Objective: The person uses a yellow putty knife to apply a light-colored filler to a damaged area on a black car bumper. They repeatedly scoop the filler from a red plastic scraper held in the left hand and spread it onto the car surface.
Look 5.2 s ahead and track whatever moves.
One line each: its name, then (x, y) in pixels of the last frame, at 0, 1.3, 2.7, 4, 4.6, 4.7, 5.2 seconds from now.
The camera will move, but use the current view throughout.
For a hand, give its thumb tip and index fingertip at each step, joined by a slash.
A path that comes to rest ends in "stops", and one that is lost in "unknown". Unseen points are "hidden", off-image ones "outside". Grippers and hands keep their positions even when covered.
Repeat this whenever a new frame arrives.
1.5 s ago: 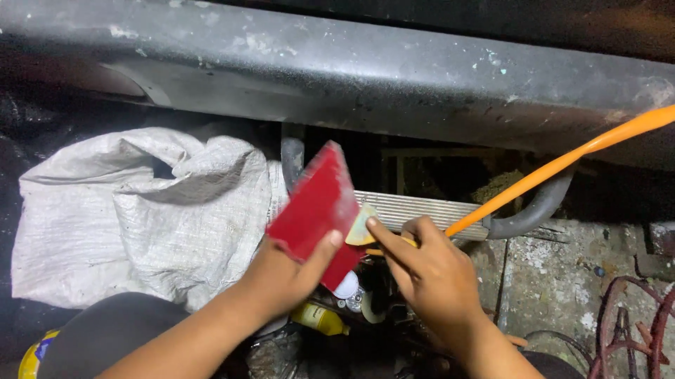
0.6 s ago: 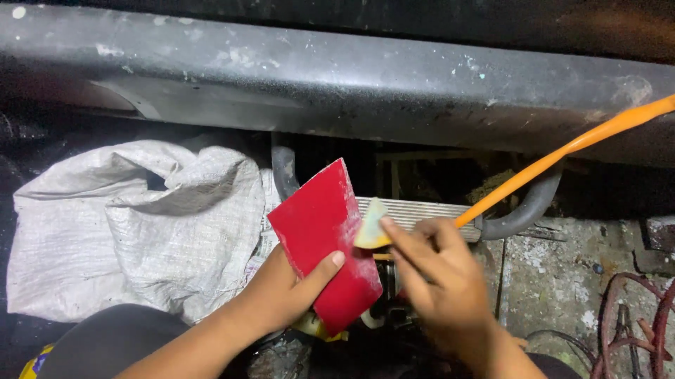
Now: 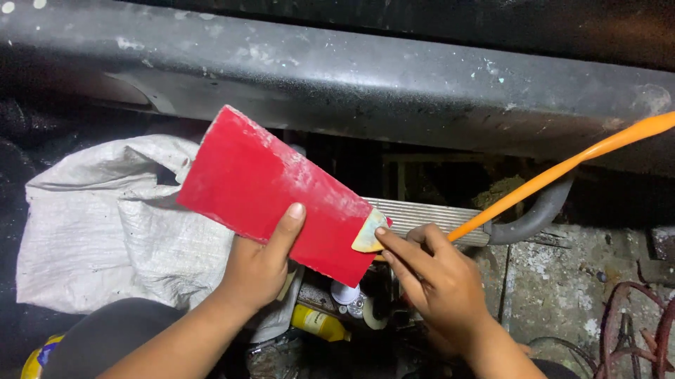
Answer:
red plastic scraper: (283, 195) (355, 259) (342, 248) (308, 225) (359, 257) (350, 255) (297, 229)
yellow putty knife: (382, 240) (407, 239) (395, 242) (415, 228) (436, 238) (431, 235) (411, 223)
left hand: (298, 211)/(303, 193) (365, 276)/(374, 251) (361, 276)/(367, 258) (332, 244)/(332, 242) (365, 281)/(373, 265) (363, 273)/(366, 269) (323, 237)/(331, 208)
right hand: (391, 257)/(383, 231) (411, 247)/(406, 240) (394, 250)/(411, 244) (417, 242)/(416, 224) (441, 253)/(436, 268) (436, 250)/(435, 236) (413, 236)/(405, 226)

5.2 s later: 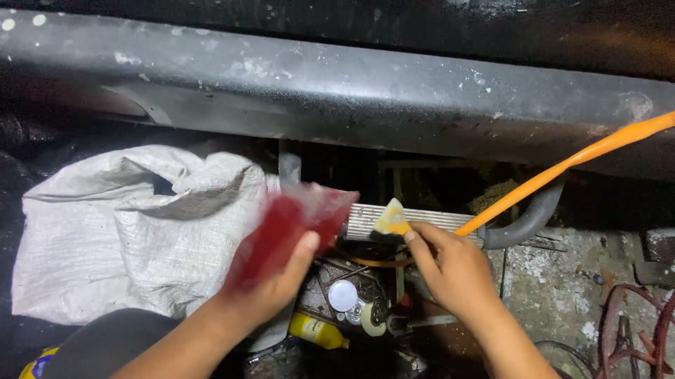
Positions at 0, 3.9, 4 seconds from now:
red plastic scraper: (290, 234) hidden (292, 188)
yellow putty knife: (404, 226) (421, 159) (409, 191)
right hand: (406, 239)/(398, 229) (427, 159)/(421, 129) (424, 203)/(406, 177)

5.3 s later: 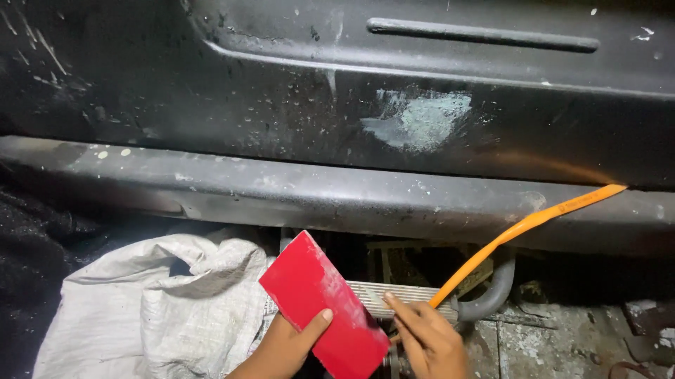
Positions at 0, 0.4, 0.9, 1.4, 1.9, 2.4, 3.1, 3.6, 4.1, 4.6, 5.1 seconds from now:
red plastic scraper: (322, 302) (303, 290) (303, 294) (332, 319) (349, 333) (317, 304) (323, 321) (324, 307) (323, 354) (338, 323) (288, 276)
yellow putty knife: hidden (378, 307) (384, 313) (376, 314) (403, 298) (364, 313) (372, 325) (368, 318) (375, 323) (416, 313) (396, 318)
left hand: (330, 312)/(333, 300) (310, 298)/(313, 287) (309, 303)/(311, 290) (342, 333)/(353, 314) (358, 356)/(369, 348) (329, 317)/(337, 311) (345, 343)/(334, 343) (346, 336)/(348, 317) (333, 351)/(347, 310) (346, 345)/(349, 325) (315, 305)/(312, 283)
right hand: (397, 324)/(390, 293) (393, 323)/(376, 296) (387, 318)/(381, 324) (376, 318)/(384, 324) (406, 306)/(408, 307) (368, 333)/(360, 308) (379, 324)/(367, 324) (377, 335)/(366, 312) (383, 331)/(377, 324) (427, 325)/(420, 308) (381, 331)/(374, 319)

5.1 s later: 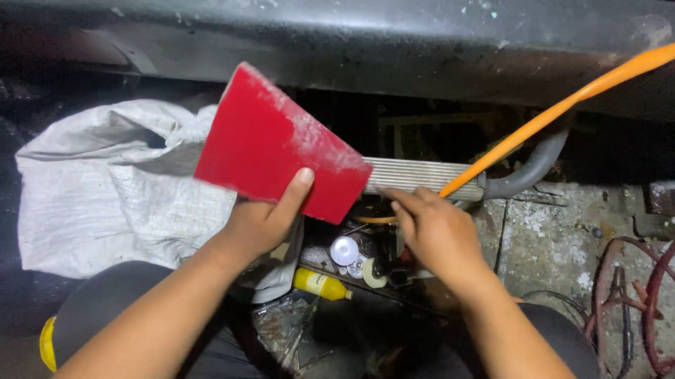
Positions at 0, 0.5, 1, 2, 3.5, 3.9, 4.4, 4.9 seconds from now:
red plastic scraper: (281, 145) (350, 222) (346, 205) (265, 114) (313, 161) (357, 180) (279, 147) (355, 217)
yellow putty knife: (417, 193) (392, 198) (445, 183) (395, 196) (371, 196) (405, 182) (362, 196) (362, 197)
left hand: (317, 179)/(312, 155) (347, 229)/(364, 180) (334, 196)/(374, 204) (293, 150)/(300, 155) (327, 194)/(317, 183) (350, 225)/(351, 221) (295, 169)/(307, 176) (350, 231)/(355, 189)
right hand: (395, 208)/(387, 195) (392, 210)/(377, 199) (423, 205)/(410, 214) (403, 201)/(394, 210) (382, 198)/(374, 189) (423, 197)/(410, 179) (377, 219)/(360, 196) (379, 212)/(373, 229)

